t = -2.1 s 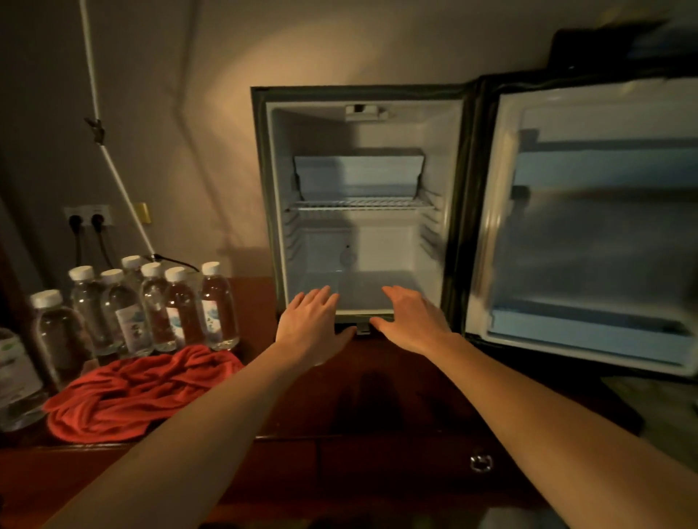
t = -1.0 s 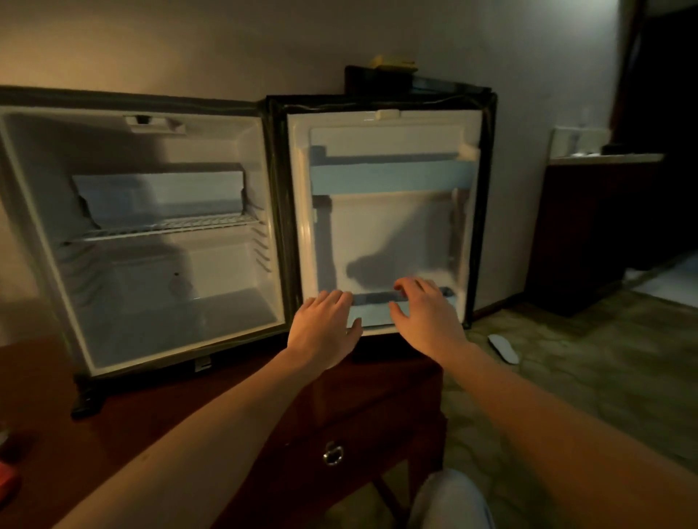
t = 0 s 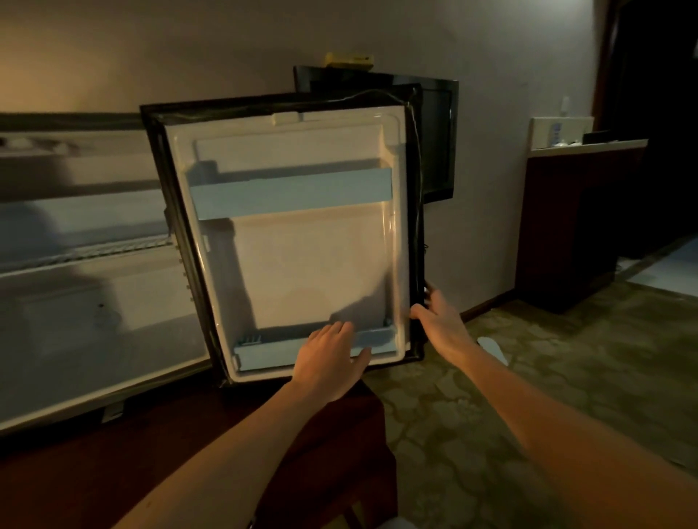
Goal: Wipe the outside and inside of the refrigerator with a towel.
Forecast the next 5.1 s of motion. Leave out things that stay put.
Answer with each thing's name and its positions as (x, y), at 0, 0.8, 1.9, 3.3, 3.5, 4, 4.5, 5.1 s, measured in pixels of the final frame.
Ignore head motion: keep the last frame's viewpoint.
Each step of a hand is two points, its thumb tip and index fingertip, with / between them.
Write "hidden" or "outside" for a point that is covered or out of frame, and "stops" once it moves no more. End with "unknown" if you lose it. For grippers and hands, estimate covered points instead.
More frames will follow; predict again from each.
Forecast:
mini refrigerator door: (300, 240) (182, 329) (14, 291) (68, 272) stops
left hand: (370, 344)/(354, 338) (172, 461)/(197, 450) outside outside outside outside outside outside
right hand: (408, 309)/(421, 283) (244, 439)/(257, 382) outside outside outside outside outside (7, 372)/(15, 333)

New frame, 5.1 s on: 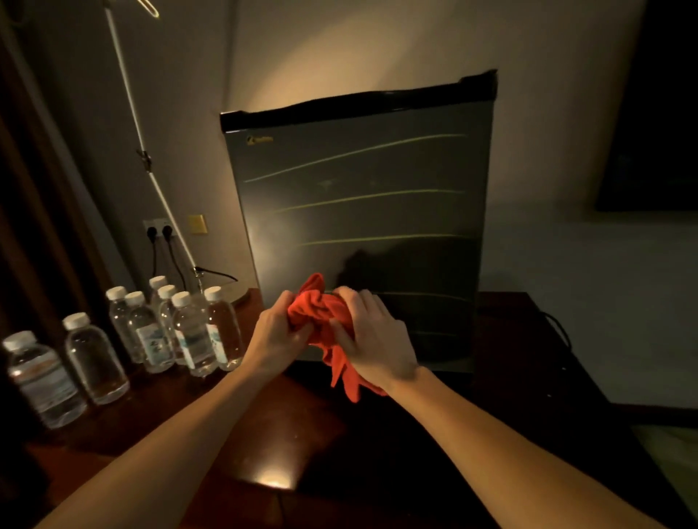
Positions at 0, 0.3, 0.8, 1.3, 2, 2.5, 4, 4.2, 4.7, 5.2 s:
red towel: (327, 333) (337, 322) (334, 323) (331, 339) (311, 333) (289, 313) (415, 338) (407, 300) (305, 274) (268, 260)
left hand: (312, 324)/(303, 315) (333, 323)/(325, 307) (324, 333)/(331, 303) (264, 358)/(267, 310) (276, 350)/(273, 308) (268, 350)/(269, 307) (353, 342)/(359, 301) (335, 345)/(342, 294) (265, 325)/(270, 279) (263, 332)/(264, 293)
right hand: (329, 322)/(336, 290) (333, 372)/(326, 314) (344, 345)/(331, 309) (334, 357)/(308, 329) (318, 361)/(299, 337) (293, 316)/(286, 301) (424, 353)/(397, 326) (408, 301)/(394, 274) (310, 276)/(300, 259) (282, 274)/(266, 256)

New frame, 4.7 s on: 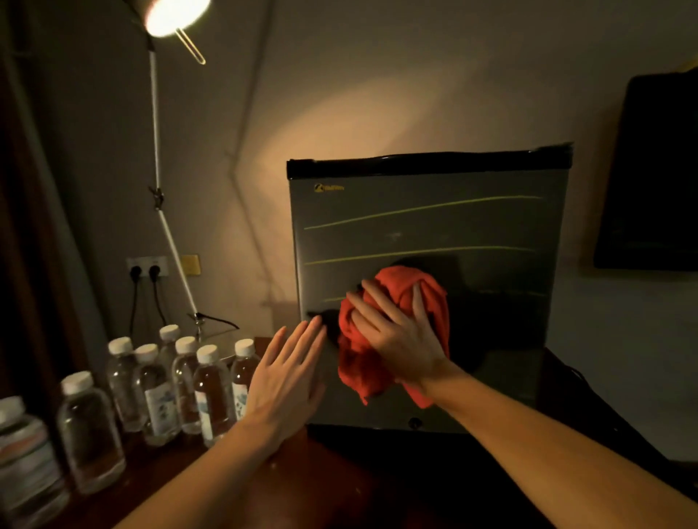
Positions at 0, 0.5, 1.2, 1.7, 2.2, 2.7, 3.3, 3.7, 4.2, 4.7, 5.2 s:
red towel: (393, 333) (348, 316) (457, 303) (487, 323) (392, 295) (333, 265) (489, 242) (461, 261) (478, 223) (473, 130) (357, 158)
left hand: (318, 388)/(321, 333) (313, 396)/(310, 349) (375, 390)/(380, 337) (384, 375)/(384, 326) (338, 355)/(329, 311) (317, 343)/(310, 297) (371, 345)/(364, 295) (395, 318)/(385, 271) (419, 250)/(410, 208) (394, 147)/(385, 129) (306, 138)/(302, 139)
right hand: (372, 332)/(357, 312) (337, 328)/(316, 308) (444, 298)/(437, 272) (457, 322)/(459, 293) (368, 293)/(357, 271) (316, 264)/(297, 246) (470, 231)/(476, 189) (438, 249)/(432, 218) (443, 214)/(455, 177) (449, 102)/(462, 86) (337, 139)/(338, 125)

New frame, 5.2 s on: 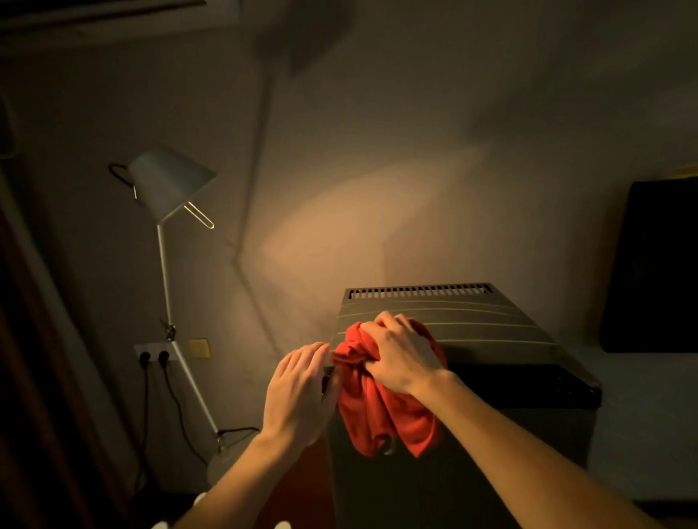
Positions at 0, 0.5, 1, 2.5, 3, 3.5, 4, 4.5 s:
red towel: (387, 384) (415, 345) (375, 351) (493, 338) (468, 314) (402, 322) (354, 314) (454, 311)
left hand: (336, 372)/(329, 353) (367, 337)/(350, 325) (340, 323)/(329, 317) (448, 318)/(451, 306) (415, 316)/(409, 301) (351, 314)/(341, 301) (325, 312)/(322, 303) (391, 306)/(388, 293)
right hand: (365, 361)/(362, 336) (399, 331)/(397, 320) (353, 335)/(350, 319) (467, 341)/(461, 314) (449, 308)/(448, 290) (384, 314)/(385, 296) (324, 309)/(331, 295) (439, 301)/(447, 290)

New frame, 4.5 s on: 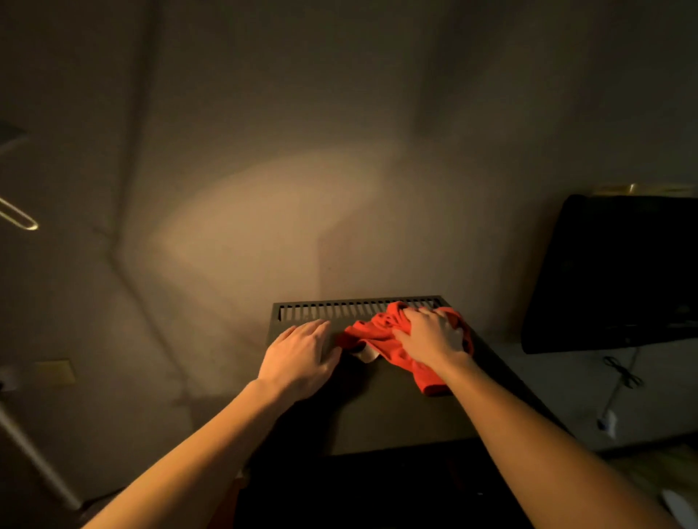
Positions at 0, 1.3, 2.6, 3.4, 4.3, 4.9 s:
red towel: (412, 342) (450, 348) (546, 413) (557, 417) (523, 386) (464, 373)
left hand: (340, 347)/(335, 324) (431, 362)/(414, 344) (540, 415)/(505, 422) (549, 420)/(527, 430) (591, 436)/(565, 418) (586, 436)/(565, 423)
right hand: (395, 330)/(403, 315) (439, 347)/(419, 325) (528, 411)/(496, 379) (548, 415)/(516, 379) (535, 414)/(511, 377) (477, 403)/(469, 371)

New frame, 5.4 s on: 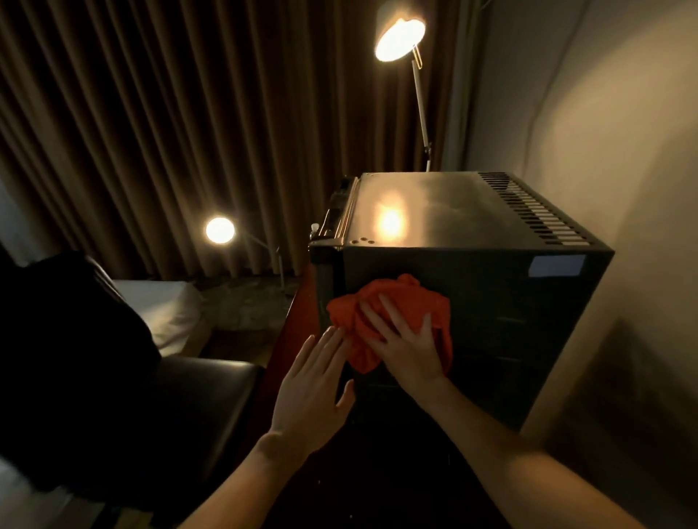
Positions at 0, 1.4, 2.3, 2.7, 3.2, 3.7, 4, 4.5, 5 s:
red towel: (390, 324) (405, 381) (487, 361) (466, 423) (470, 391) (425, 354) (410, 406) (395, 334) (390, 372)
left hand: (356, 382)/(349, 330) (352, 417)/(347, 375) (407, 431)/(405, 391) (398, 446)/(395, 407) (416, 438)/(412, 399) (363, 426)/(356, 388) (331, 439)/(322, 400) (310, 421)/(299, 383) (289, 403)/(282, 365)
right hand: (380, 356)/(354, 313) (408, 423)/(386, 384) (481, 368)/(488, 339) (462, 446)/(453, 419) (462, 428)/(457, 388) (417, 376)/(411, 347) (411, 445)/(393, 417) (395, 354)/(379, 320) (386, 385)/(380, 349)

